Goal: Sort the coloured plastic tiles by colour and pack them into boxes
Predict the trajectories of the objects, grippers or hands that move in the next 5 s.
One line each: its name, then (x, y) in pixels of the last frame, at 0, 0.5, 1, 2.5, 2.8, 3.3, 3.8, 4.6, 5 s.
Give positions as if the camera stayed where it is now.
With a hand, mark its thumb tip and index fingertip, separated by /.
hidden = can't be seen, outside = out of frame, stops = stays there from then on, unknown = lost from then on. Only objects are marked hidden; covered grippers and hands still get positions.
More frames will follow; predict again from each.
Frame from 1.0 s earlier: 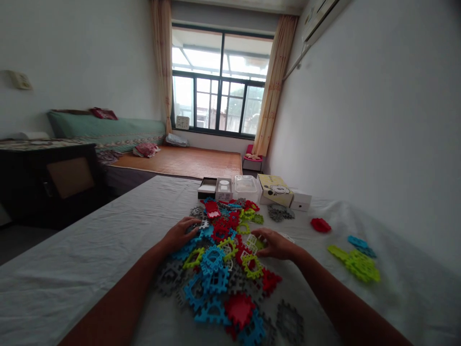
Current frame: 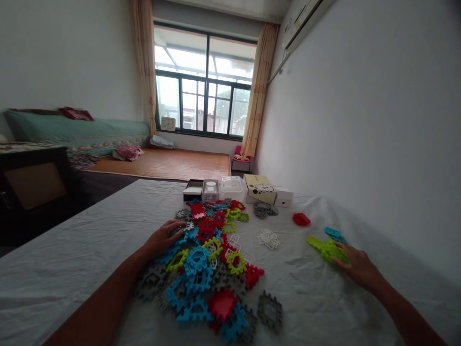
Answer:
lime green solid tile: (339, 253) (330, 247) (330, 247) (330, 247) (330, 247) hidden hidden hidden hidden
white lattice piece: (234, 240) (234, 240) (237, 242) (261, 229) stops
lime green gear ring tile: (236, 262) (236, 262) (236, 262) (236, 262) (235, 260) (310, 247) stops
right hand: (334, 254)/(332, 244) (240, 248)/(231, 242) (246, 252)/(241, 246) (240, 255)/(237, 248) (238, 280)/(229, 256) (310, 254)/(304, 242) (240, 264)/(236, 249) (235, 244)/(231, 239) (240, 247)/(239, 245)

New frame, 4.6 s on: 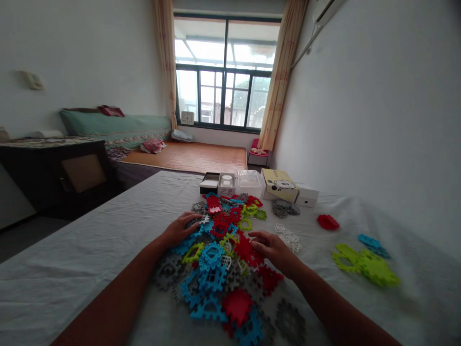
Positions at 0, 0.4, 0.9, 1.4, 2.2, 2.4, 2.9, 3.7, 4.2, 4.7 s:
red open tile: (254, 256) (255, 255) (297, 209) (319, 220) (323, 217) (323, 217) (323, 217) hidden hidden hidden
red solid gear tile: (243, 249) (243, 249) (243, 249) (243, 249) (243, 249) (247, 254) (278, 215) (320, 219) (320, 219) hidden
red triangular tile: (271, 279) (271, 279) (271, 279) (271, 279) (271, 279) (271, 279) (271, 279) (273, 281) (271, 227) (322, 220)
right hand: (252, 243)/(247, 237) (257, 247)/(256, 244) (302, 207)/(302, 207) (323, 219)/(318, 217) (249, 252)/(248, 245) (249, 265)/(248, 246) (283, 215)/(283, 219) (286, 303)/(269, 274) (271, 234)/(271, 228) (321, 222)/(323, 218)

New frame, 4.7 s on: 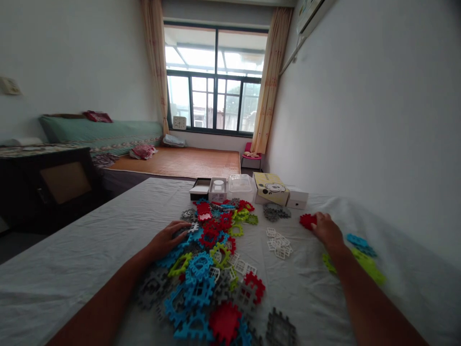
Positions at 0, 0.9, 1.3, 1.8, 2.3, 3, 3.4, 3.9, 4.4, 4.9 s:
red square tile: (254, 286) (250, 275) (279, 221) (306, 219) (308, 223) (308, 223) hidden hidden hidden hidden
small red tile: hidden hidden (230, 246) (230, 246) (230, 248) (241, 233) (320, 219) (313, 222) (313, 222) hidden
small blue open tile: hidden hidden hidden hidden hidden (212, 246) (212, 246) (212, 246) (212, 248) (279, 212)
right hand: (312, 224)/(314, 221) (261, 289)/(247, 268) (282, 230)/(275, 214) (301, 222)/(299, 211) (230, 261)/(228, 237) (247, 231)/(246, 228) (319, 217)/(320, 214) (260, 227)/(254, 218) (223, 259)/(216, 245) (286, 209)/(288, 208)

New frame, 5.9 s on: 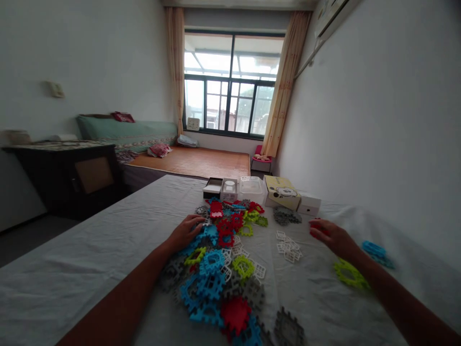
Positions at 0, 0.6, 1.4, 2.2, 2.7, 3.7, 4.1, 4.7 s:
heap of mixed coloured tiles: (219, 267) (214, 255) (217, 249) (212, 243) (212, 242) (211, 245) stops
left hand: (203, 225)/(206, 221) (201, 221)/(205, 221) (201, 222)/(206, 222) (197, 218)/(201, 219) (196, 217)/(200, 218) (198, 219)/(202, 214) stops
right hand: (313, 231)/(310, 227) (223, 258)/(214, 244) (236, 308)/(223, 288) (254, 249)/(248, 235) (260, 217)/(253, 215) (247, 215)/(239, 210) (281, 243)/(277, 236) (288, 241)/(289, 244)

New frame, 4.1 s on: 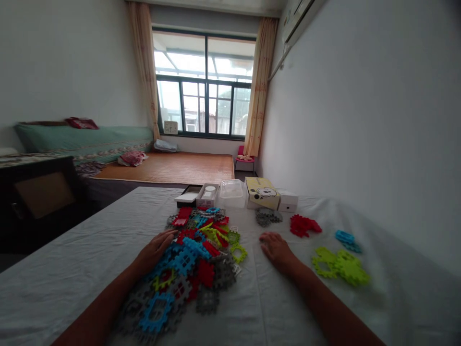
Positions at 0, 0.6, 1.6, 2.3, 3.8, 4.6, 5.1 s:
small grey open tile: hidden hidden (245, 236) (254, 221) stops
blue gear tile: hidden hidden (195, 252) (195, 252) (353, 241) stops
left hand: (173, 237)/(178, 231) (174, 239)/(179, 233) (176, 240)/(181, 234) (190, 246)/(199, 239) (179, 276)/(194, 253) (177, 276)/(193, 255) (181, 272)/(194, 250)
right hand: (264, 247)/(260, 240) (270, 245)/(271, 247) (249, 232)/(252, 232) (236, 244)/(230, 239) (363, 235)/(362, 234) (320, 260)/(316, 250) (298, 256)/(294, 242)

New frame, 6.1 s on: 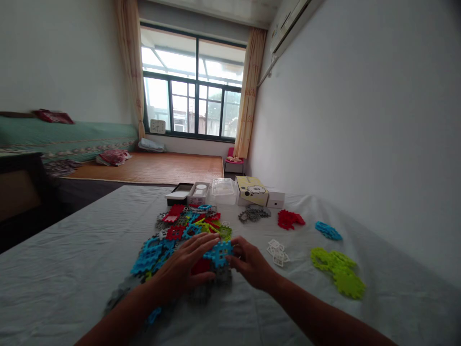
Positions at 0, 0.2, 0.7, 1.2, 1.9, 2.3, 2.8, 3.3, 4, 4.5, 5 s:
blue square open tile: (220, 254) (300, 215) (328, 229) (326, 229) (322, 229) stops
red toothed tile: hidden hidden hidden hidden (201, 246) (208, 242) (293, 219) (285, 220) stops
left hand: (211, 274)/(220, 241) (194, 241)/(199, 224) (188, 236)/(191, 223) (180, 233)/(186, 228) (195, 254)/(200, 249) (195, 250)/(197, 246) (198, 252)/(204, 257) stops
right hand: (226, 257)/(227, 250) (303, 217)/(301, 214) (340, 228)/(339, 227) unknown

